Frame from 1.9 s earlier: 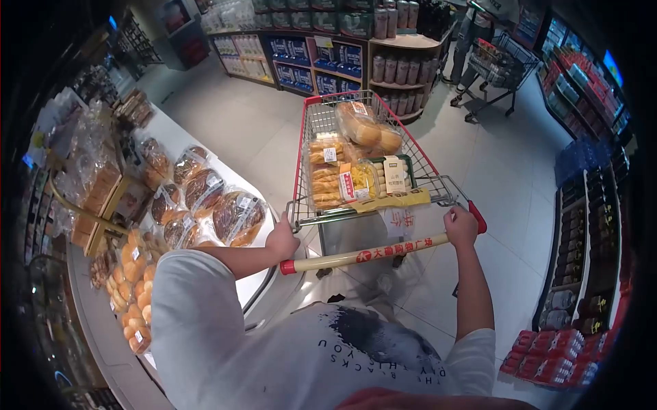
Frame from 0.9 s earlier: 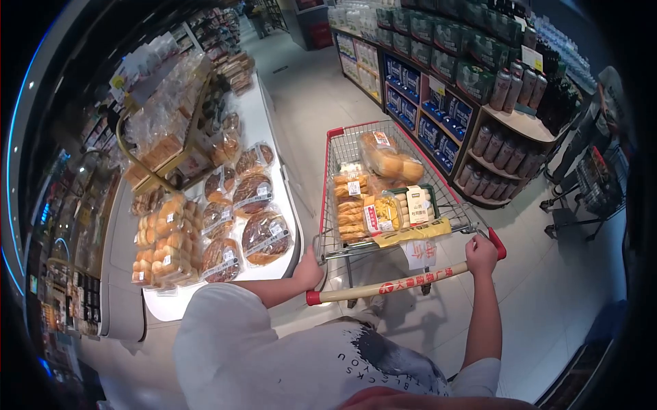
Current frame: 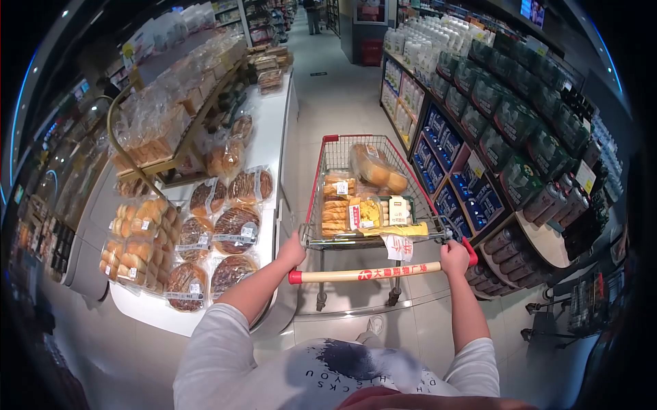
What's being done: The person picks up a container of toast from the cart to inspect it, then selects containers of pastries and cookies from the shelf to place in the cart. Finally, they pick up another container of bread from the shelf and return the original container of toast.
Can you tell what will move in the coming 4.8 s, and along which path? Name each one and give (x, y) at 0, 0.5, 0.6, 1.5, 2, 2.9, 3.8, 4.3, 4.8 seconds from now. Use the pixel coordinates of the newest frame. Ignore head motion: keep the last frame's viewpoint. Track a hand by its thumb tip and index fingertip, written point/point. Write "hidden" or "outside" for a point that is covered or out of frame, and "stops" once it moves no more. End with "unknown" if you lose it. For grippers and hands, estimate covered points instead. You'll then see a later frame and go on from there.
shopping cart with red trim: (368, 203) (361, 172) (360, 168) (353, 129) (348, 113) (343, 93) (339, 85) stops
left hand: (300, 252)/(295, 233) (308, 201)/(305, 197) (307, 192)/(304, 189) (305, 129)/(303, 129) (308, 109)/(307, 110) (309, 86)/(308, 88) (310, 75)/(308, 78) (249, 90)/(245, 98) (227, 97)/(228, 106)
right hand: (446, 246)/(448, 249) (435, 187)/(438, 191) (431, 178)/(434, 182) (397, 118)/(400, 122) (387, 96)/(390, 99) (373, 76)/(376, 79) (363, 67)/(366, 69) (366, 67)/(368, 69) (369, 62)/(372, 61)

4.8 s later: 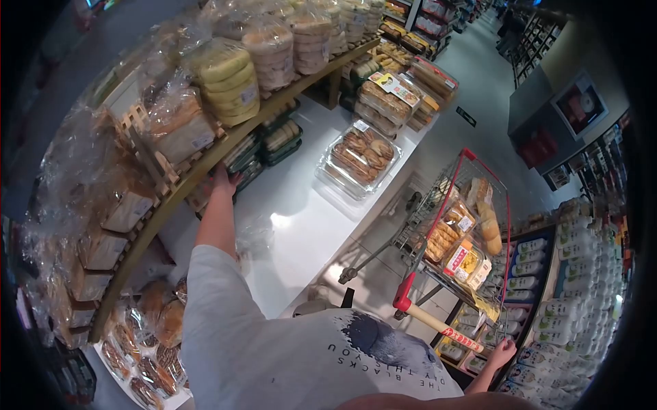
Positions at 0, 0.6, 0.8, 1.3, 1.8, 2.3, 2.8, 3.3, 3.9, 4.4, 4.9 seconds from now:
shopping cart with red trim: (462, 248) (470, 249) (470, 249) (470, 249) (470, 249) (470, 249) (467, 253) (469, 247) (478, 220) (484, 199) (490, 177)
green toast container with cream label: (240, 156) (272, 214) (318, 223) (463, 276) (490, 346) (499, 275) (478, 231) (501, 266) (528, 119) stops
left hand: (218, 157)/(220, 166) (250, 240)/(259, 234) (290, 261)/(296, 247) (422, 337)/(418, 273) (468, 355)/(494, 367) (490, 292)/(486, 286) (483, 232)/(473, 232) (507, 259)/(499, 260) (516, 244)/(507, 232) (482, 231)/(473, 226) (497, 196)/(486, 196)
right hand: (505, 341)/(509, 341) (528, 323)/(531, 319) (515, 311)/(522, 301) (475, 331)/(486, 284) (508, 340)/(523, 308) (521, 335)/(521, 325) (493, 337)/(495, 338) (502, 326)/(503, 328) (516, 294)/(516, 297) (528, 262)/(529, 263) (539, 226)/(539, 228)

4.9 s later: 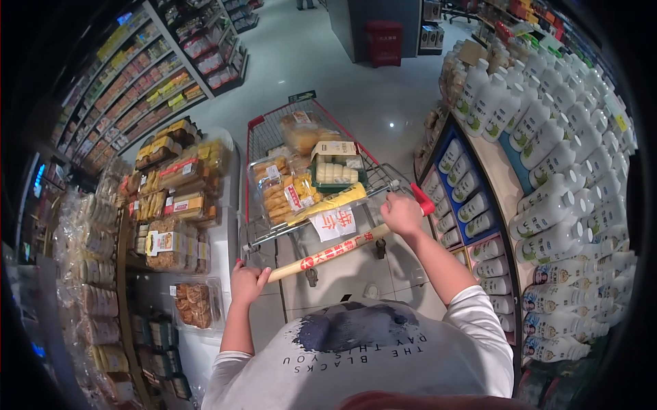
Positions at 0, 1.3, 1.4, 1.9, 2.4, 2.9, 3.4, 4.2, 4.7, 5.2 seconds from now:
shopping cart with red trim: (310, 182) (273, 100) (272, 95) (273, 78) (268, 70) (260, 65) (254, 64) (233, 73) (211, 81) (196, 90)
left hand: (269, 269)/(260, 280) (245, 138)/(240, 151) (247, 131)/(243, 143) (255, 99)/(252, 109) (254, 84)/(253, 91) (251, 73)/(250, 78) (259, 63)/(260, 68) (247, 61)/(249, 66) (223, 65)/(225, 70) (205, 73)/(206, 77)
right hand: (386, 204)/(392, 203) (331, 90)/(334, 92) (329, 83)/(332, 84) (318, 59)/(322, 60) (307, 47)/(310, 48) (295, 40)/(298, 39) (290, 35)/(292, 35) (262, 38)/(263, 39) (237, 45)/(239, 45) (217, 54)/(219, 54)

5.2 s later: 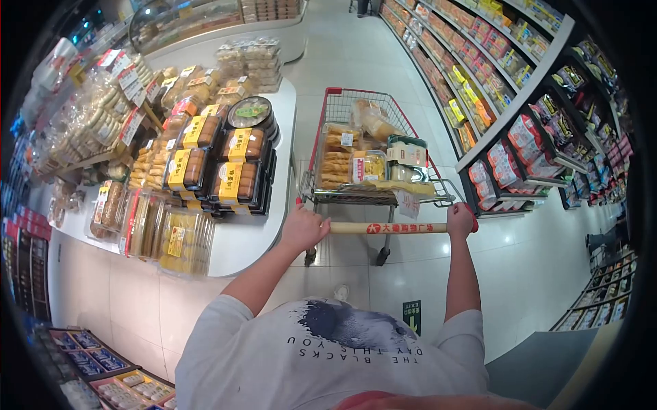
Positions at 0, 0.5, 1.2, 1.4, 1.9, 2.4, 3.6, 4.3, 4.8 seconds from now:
shopping cart with red trim: (372, 161) (365, 138) (365, 125) (364, 127) (366, 120) stops
black egg cake box with yellow label: (237, 181) (234, 182) (238, 196) (239, 199) (252, 163) (325, 152) (373, 147) (350, 164) (357, 161)
left hand: (328, 221)/(315, 226) (263, 190)/(242, 191) (234, 193)/(239, 198) (233, 194)/(237, 196) (250, 165)/(232, 159) (291, 135)/(292, 125) (367, 103)/(366, 92) (365, 117)/(342, 114) (335, 103)/(328, 104)
right hand: (452, 206)/(454, 208) (443, 165)/(445, 169) (437, 153)/(441, 154) (437, 154)/(441, 155) (402, 125)/(406, 117) (345, 126)/(344, 89) (404, 110)/(367, 118) (382, 144)/(371, 135) (383, 144)/(377, 139)

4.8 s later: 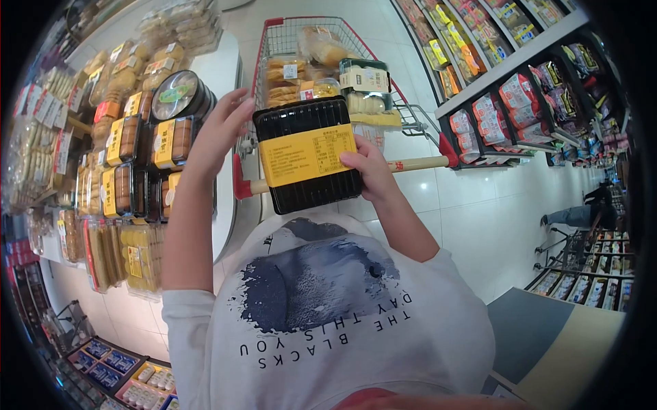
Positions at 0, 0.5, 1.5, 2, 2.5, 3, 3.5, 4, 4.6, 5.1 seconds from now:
black egg cake box with yellow label: (308, 155) (316, 147) (315, 148) (315, 148) (322, 148) (348, 151) (354, 155) (356, 161) (357, 174) (362, 175)
left hand: (254, 102)/(250, 94) (291, 167)/(275, 135) (292, 172)/(274, 137) (292, 172)/(274, 137) (292, 176)/(279, 134) (307, 208)/(312, 156) (310, 215)/(317, 167) (311, 214)/(323, 170) (314, 221)/(330, 181) (320, 224)/(338, 184)
right hand: (340, 156)/(332, 139) (344, 149)/(340, 135) (347, 149)/(338, 134) (346, 150)/(339, 134) (357, 145)/(343, 133) (350, 160)/(324, 148) (327, 168)/(320, 163) (351, 159)/(334, 160) (355, 169)/(336, 166) (351, 171)/(335, 168)

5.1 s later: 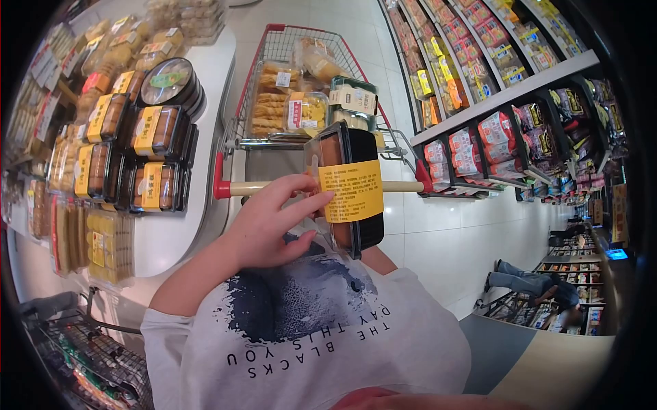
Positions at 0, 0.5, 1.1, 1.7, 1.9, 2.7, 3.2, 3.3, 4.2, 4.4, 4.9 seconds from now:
shopping cart with red trim: (310, 100) (310, 100) (320, 100) (320, 88) (317, 78) (295, 37) (293, 26) (291, 24) (288, 18) stops
black egg cake box with yellow label: (348, 191) (363, 185) (371, 158) (360, 148) (360, 130) (340, 24) (287, 10) (275, 17) (270, 30) stops
round cookie container with green label: (167, 81) (167, 81) (167, 81) (167, 81) (167, 81) (167, 81) (167, 81) (167, 81) (165, 86) (168, 81) (182, 36)
left hand: (306, 233)/(331, 195) (324, 225)/(345, 181) (312, 186)/(308, 168) (311, 162)/(303, 153) (310, 146)/(301, 136) (308, 81)/(299, 76) (304, 60)/(296, 55) (304, 56)/(296, 50) (173, 93)/(183, 103) (176, 89)/(187, 98) (185, 49)/(183, 59)
right hand: (334, 186)/(319, 181) (326, 187)/(315, 179) (372, 147)/(334, 146) (359, 132)/(323, 140) (342, 128)/(319, 128) (363, 26)/(353, 26) (293, 2)/(296, 7) (278, 9)/(280, 14) (304, 2)/outside outside outside

